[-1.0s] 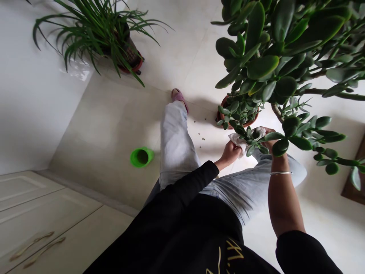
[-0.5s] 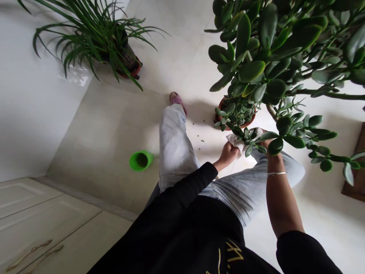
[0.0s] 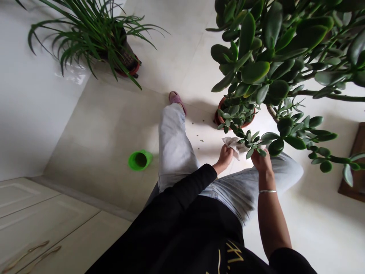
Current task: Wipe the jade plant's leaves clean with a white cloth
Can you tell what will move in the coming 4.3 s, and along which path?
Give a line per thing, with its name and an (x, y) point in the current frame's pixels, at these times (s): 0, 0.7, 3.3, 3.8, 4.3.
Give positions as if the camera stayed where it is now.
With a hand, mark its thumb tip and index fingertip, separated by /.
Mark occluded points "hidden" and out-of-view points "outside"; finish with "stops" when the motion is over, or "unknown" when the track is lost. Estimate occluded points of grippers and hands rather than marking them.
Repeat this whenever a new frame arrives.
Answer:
white cloth: (236, 146) (223, 138) hidden hidden (233, 146)
left hand: (232, 148)/(234, 146) (215, 134)/(215, 133) unknown
right hand: (254, 144)/(256, 145) (233, 144)/(235, 143) unknown

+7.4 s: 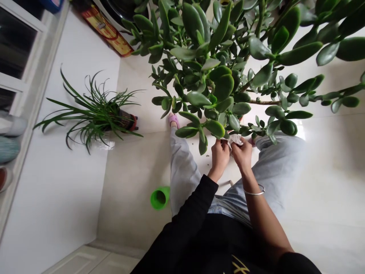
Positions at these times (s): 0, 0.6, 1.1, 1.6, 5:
left hand: (225, 141)/(228, 139) (225, 141)/(227, 139) (225, 143)/(229, 141) (223, 141)/(227, 140) (225, 137)/(223, 133)
right hand: (231, 143)/(230, 142) (230, 142)/(230, 140) (233, 144)/(230, 141) (233, 145)/(230, 142) (238, 136)/(238, 139)

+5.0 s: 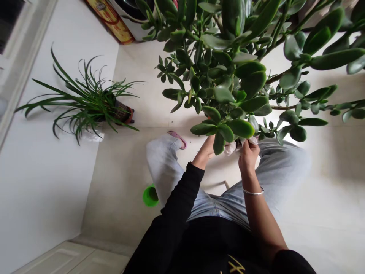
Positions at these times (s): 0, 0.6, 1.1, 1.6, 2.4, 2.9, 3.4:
white cloth: (237, 145) (245, 142) (244, 147) (243, 142) (242, 143) (245, 144) (256, 147)
left hand: (230, 137)/(227, 134) (223, 135)/(217, 137) (227, 143)/(227, 144) unknown
right hand: (242, 138)/(242, 141) (243, 139)/(242, 141) (246, 142)/(244, 140) (241, 138)/(242, 136) (241, 142)/(242, 140) (249, 143)/(245, 142) (264, 145)/(260, 142)

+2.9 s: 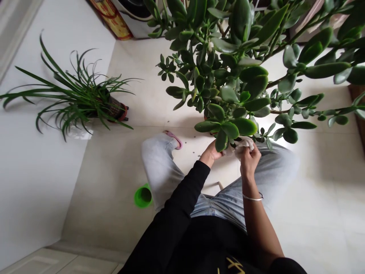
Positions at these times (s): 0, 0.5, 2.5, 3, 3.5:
white cloth: (241, 145) (251, 148) (238, 154) (222, 147) (221, 145)
right hand: (245, 144)/(241, 143) (259, 146)/(255, 143) (249, 156)/(250, 154) (225, 135)/(226, 136) (224, 134)/(226, 131)

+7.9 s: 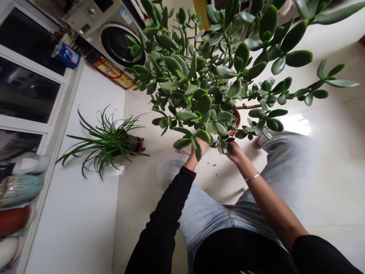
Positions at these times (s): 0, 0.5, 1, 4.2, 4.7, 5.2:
right hand: (222, 139)/(226, 138) (221, 139)/(226, 139) (228, 147)/(232, 149) (224, 139)/(228, 136) (226, 141)/(230, 137) (225, 136)/(224, 134)

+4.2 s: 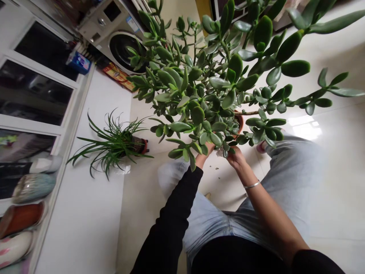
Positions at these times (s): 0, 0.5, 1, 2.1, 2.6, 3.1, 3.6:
white cloth: (221, 152) (224, 152) (221, 151) (213, 179) (203, 170) (206, 164) (205, 168)
right hand: (224, 145)/(228, 142) (226, 146)/(231, 142) (225, 141)/(225, 139) (235, 177)/(229, 169) (212, 156)/(217, 155) (214, 154)/(217, 149) (211, 147)/(222, 160)

